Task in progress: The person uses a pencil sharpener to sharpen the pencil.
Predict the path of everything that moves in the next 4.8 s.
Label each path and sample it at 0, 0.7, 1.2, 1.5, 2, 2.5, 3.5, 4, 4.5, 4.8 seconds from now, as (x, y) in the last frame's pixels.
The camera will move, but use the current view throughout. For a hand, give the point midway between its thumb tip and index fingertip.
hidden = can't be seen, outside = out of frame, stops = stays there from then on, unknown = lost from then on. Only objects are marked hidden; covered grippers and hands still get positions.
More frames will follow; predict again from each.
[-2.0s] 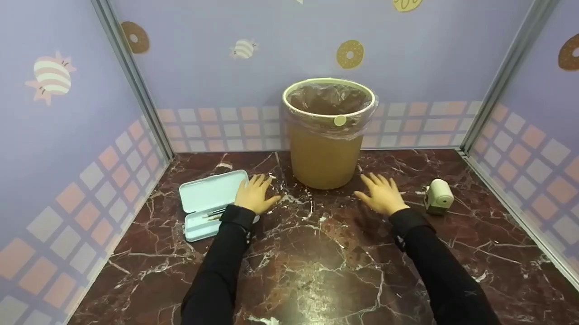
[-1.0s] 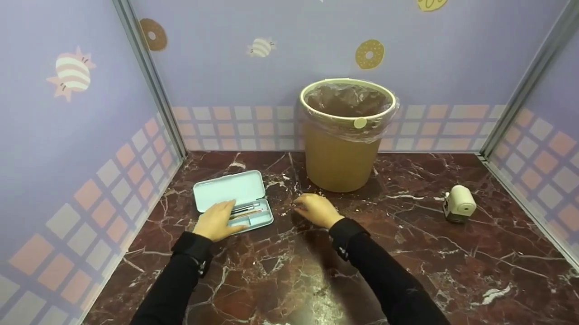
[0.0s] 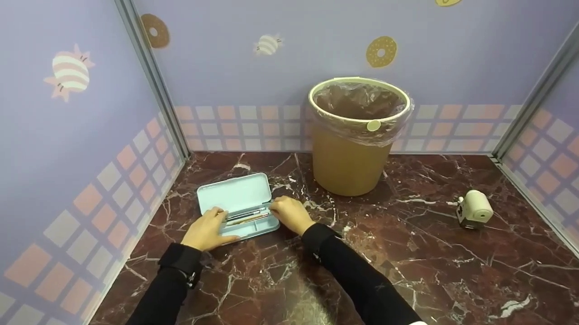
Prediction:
short dark blue pencil: (246, 219) (246, 219) (244, 220) (245, 219) (246, 217) (250, 216) (301, 208) (341, 218) (353, 201) (357, 202)
left hand: (231, 222) (228, 226) (229, 225) (229, 225) (229, 225) (229, 225) (230, 225) (277, 207) (326, 200) (345, 204)
right hand: (268, 208) (257, 210) (254, 210) (260, 208) (261, 210) (266, 205) (310, 209) (333, 212) (347, 214) (349, 216)

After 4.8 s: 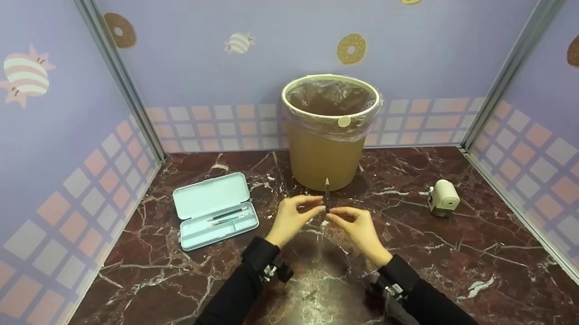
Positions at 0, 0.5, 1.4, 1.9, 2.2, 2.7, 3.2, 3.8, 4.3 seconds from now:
short dark blue pencil: (327, 197) (327, 198) (323, 209) (323, 218) (323, 220) (322, 218) (324, 221) (317, 223) (313, 226)
left hand: (320, 199) (326, 202) (313, 213) (304, 216) (304, 216) (307, 216) (307, 219) (300, 220) (297, 223)
right hand: (325, 211) (325, 212) (336, 206) (329, 216) (328, 219) (335, 216) (338, 218) (402, 190) (435, 189)

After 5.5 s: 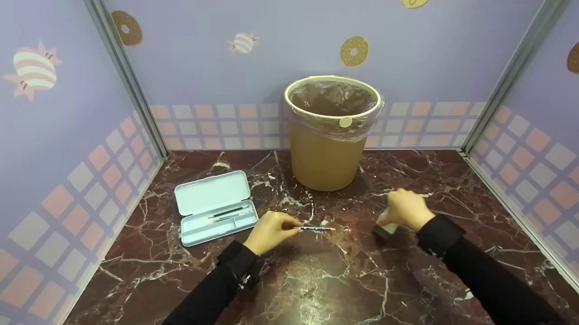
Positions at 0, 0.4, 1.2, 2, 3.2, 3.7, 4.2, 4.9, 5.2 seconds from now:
cream hand-crank pencil sharpener: (389, 221) (368, 227) (369, 226) (367, 229) (354, 237) (351, 237) (349, 237) (342, 240) (341, 240)
left hand: (298, 224) (298, 226) (299, 227) (301, 226) (309, 230) stops
right hand: (383, 213) (366, 217) (372, 217) (371, 224) (357, 232) (353, 231) (351, 232) (344, 234) (343, 234)

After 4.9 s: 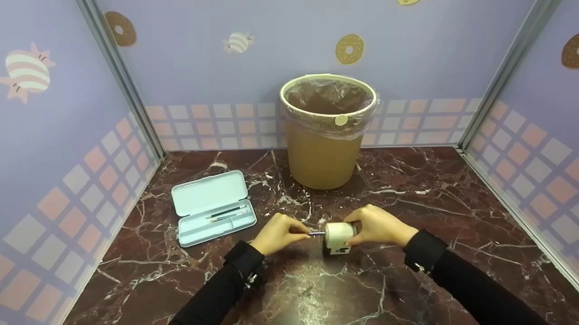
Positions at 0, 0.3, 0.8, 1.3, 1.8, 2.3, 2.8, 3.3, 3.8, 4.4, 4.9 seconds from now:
cream hand-crank pencil sharpener: (338, 237) (338, 238) (337, 238) (329, 237) stops
left hand: (307, 232) (306, 232) (307, 228) (322, 231) (319, 237) stops
right hand: (342, 232) (341, 232) (340, 230) (331, 231) (324, 232) (331, 233) (339, 240) (339, 243) (342, 251) (346, 240) (346, 231)

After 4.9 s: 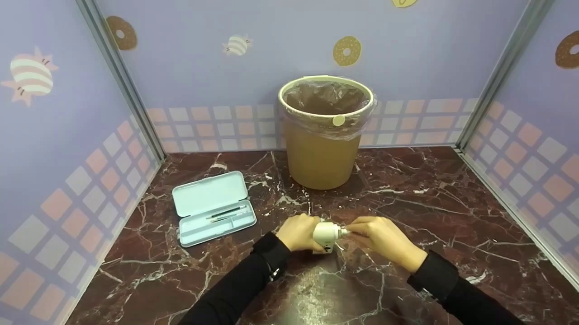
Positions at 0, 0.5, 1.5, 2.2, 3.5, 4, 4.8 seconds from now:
right hand: (344, 230) (341, 218) (339, 212) (338, 214) (339, 240) (339, 247) (342, 250)

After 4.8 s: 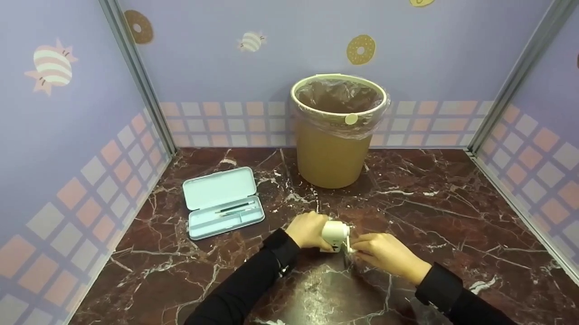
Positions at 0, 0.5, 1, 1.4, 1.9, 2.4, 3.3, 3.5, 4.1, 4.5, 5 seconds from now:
right hand: (350, 249) (352, 244) (352, 236) (353, 232) (353, 224) (351, 213) (348, 214) (347, 218) (348, 239) (347, 243) (348, 250)

